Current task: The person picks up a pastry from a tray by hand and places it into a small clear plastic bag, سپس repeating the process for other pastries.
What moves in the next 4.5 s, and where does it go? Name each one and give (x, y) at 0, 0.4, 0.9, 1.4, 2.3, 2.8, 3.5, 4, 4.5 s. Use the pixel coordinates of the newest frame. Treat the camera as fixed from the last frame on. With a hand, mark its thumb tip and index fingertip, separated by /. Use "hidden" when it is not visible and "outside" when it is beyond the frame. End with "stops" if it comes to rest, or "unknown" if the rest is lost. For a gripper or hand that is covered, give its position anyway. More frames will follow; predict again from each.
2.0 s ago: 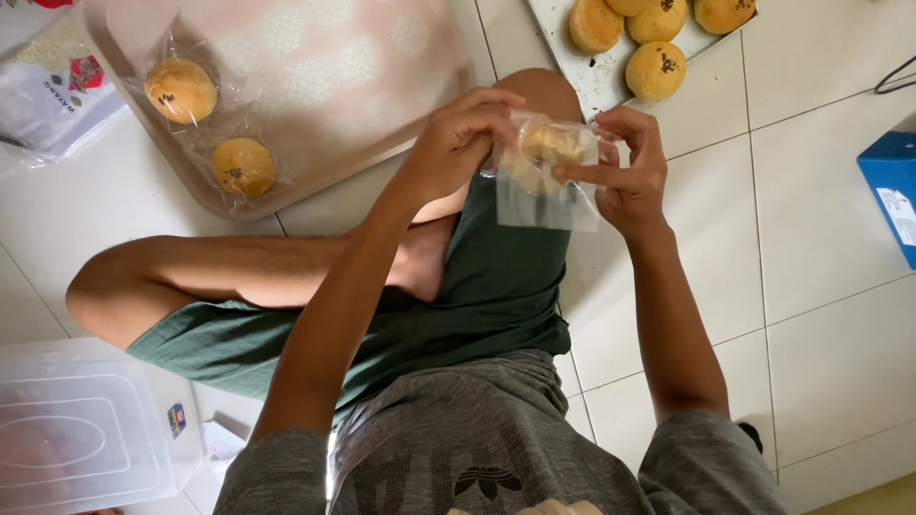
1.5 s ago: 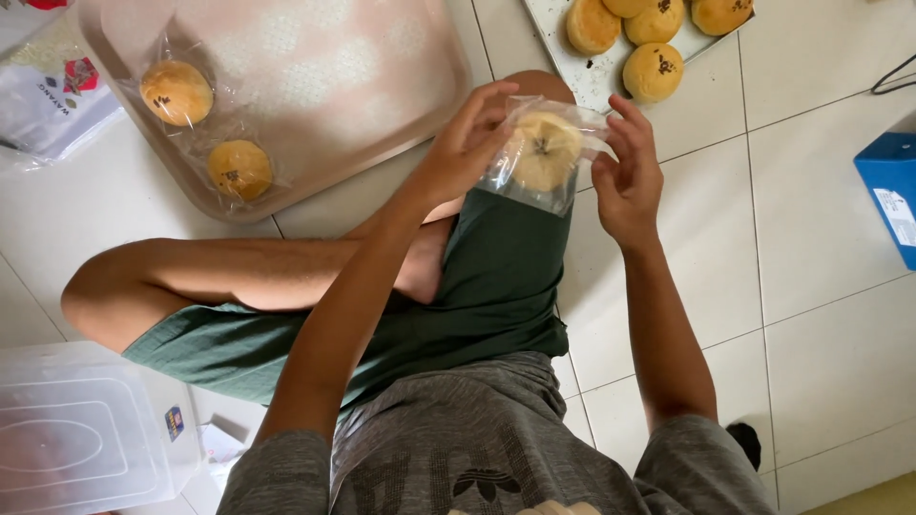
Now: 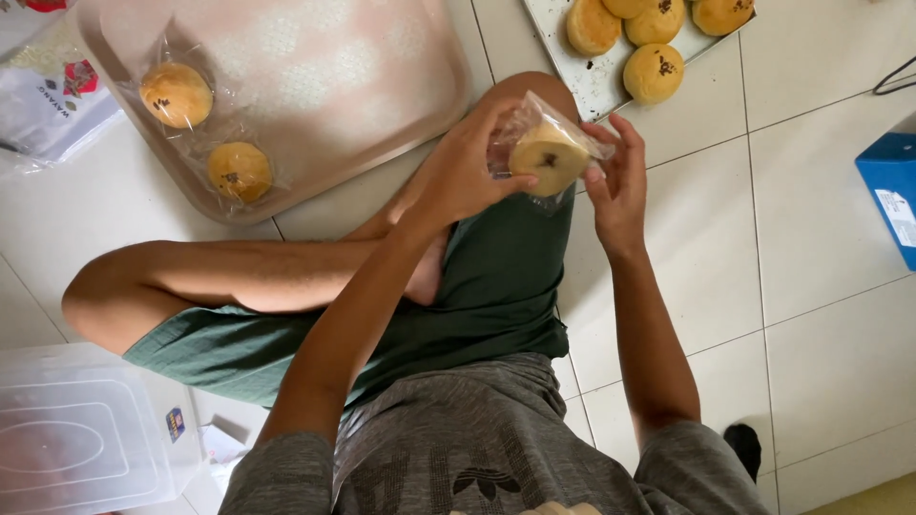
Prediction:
round pastry in clear wrapper: (547, 157) (549, 133) (215, 151) (108, 28) (54, 20) stops
left hand: (534, 183)/(520, 104) (512, 149)/(448, 79) (205, 148)/(195, 129) (90, 47)/(70, 43) outside outside (1, 140)/outside outside/(3, 140) outside/(1, 137)
right hand: (588, 168)/(608, 117) (522, 150)/(585, 110) (266, 177)/(214, 167) (74, 20)/outside outside (16, 160)/outside (25, 154)/outside (12, 147)/outside (23, 142)/outside

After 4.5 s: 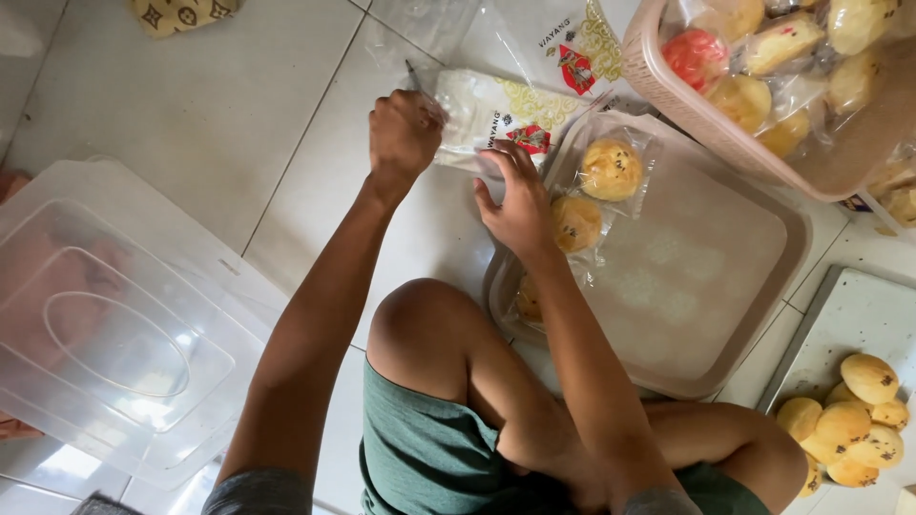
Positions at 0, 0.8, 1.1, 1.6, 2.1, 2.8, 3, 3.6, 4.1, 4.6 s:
small clear plastic bag: hidden (462, 116) (452, 118) (383, 110) (300, 205) (437, 234) (465, 246) (541, 353) (653, 461) outside
small clear plastic bag: hidden hidden hidden hidden hidden (336, 179) (357, 196) stops
left hand: (422, 121)/(439, 123) (419, 105)/(412, 115) (398, 106)/(389, 121) (294, 95)/(310, 95) (204, 167)/(251, 188) (200, 195)/(267, 186) (304, 205)/(229, 174) (516, 380)/(528, 374) (649, 481)/(664, 433) outside/(743, 497)
right hand: (478, 182)/(483, 152) (478, 191)/(482, 160) (477, 191)/(482, 159) (476, 194)/(480, 161) (416, 244)/(440, 137) (487, 196)/(483, 186) (511, 204)/(508, 194) (587, 356)/(592, 287) (655, 469)/(690, 443) outside

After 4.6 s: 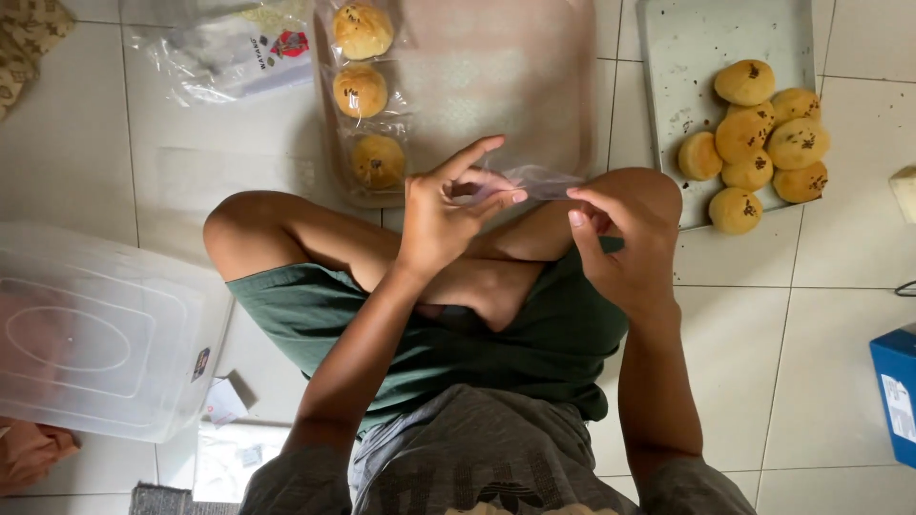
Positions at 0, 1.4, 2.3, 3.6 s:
small clear plastic bag: (530, 183) (577, 193) (573, 194) (557, 201)
left hand: (518, 197)/(504, 140) (506, 171)/(476, 86) (501, 179)/(479, 101) (528, 227)/(557, 191)
right hand: (575, 206)/(571, 184) (589, 230)/(612, 222) (579, 231)/(611, 224) (561, 235)/(600, 200)

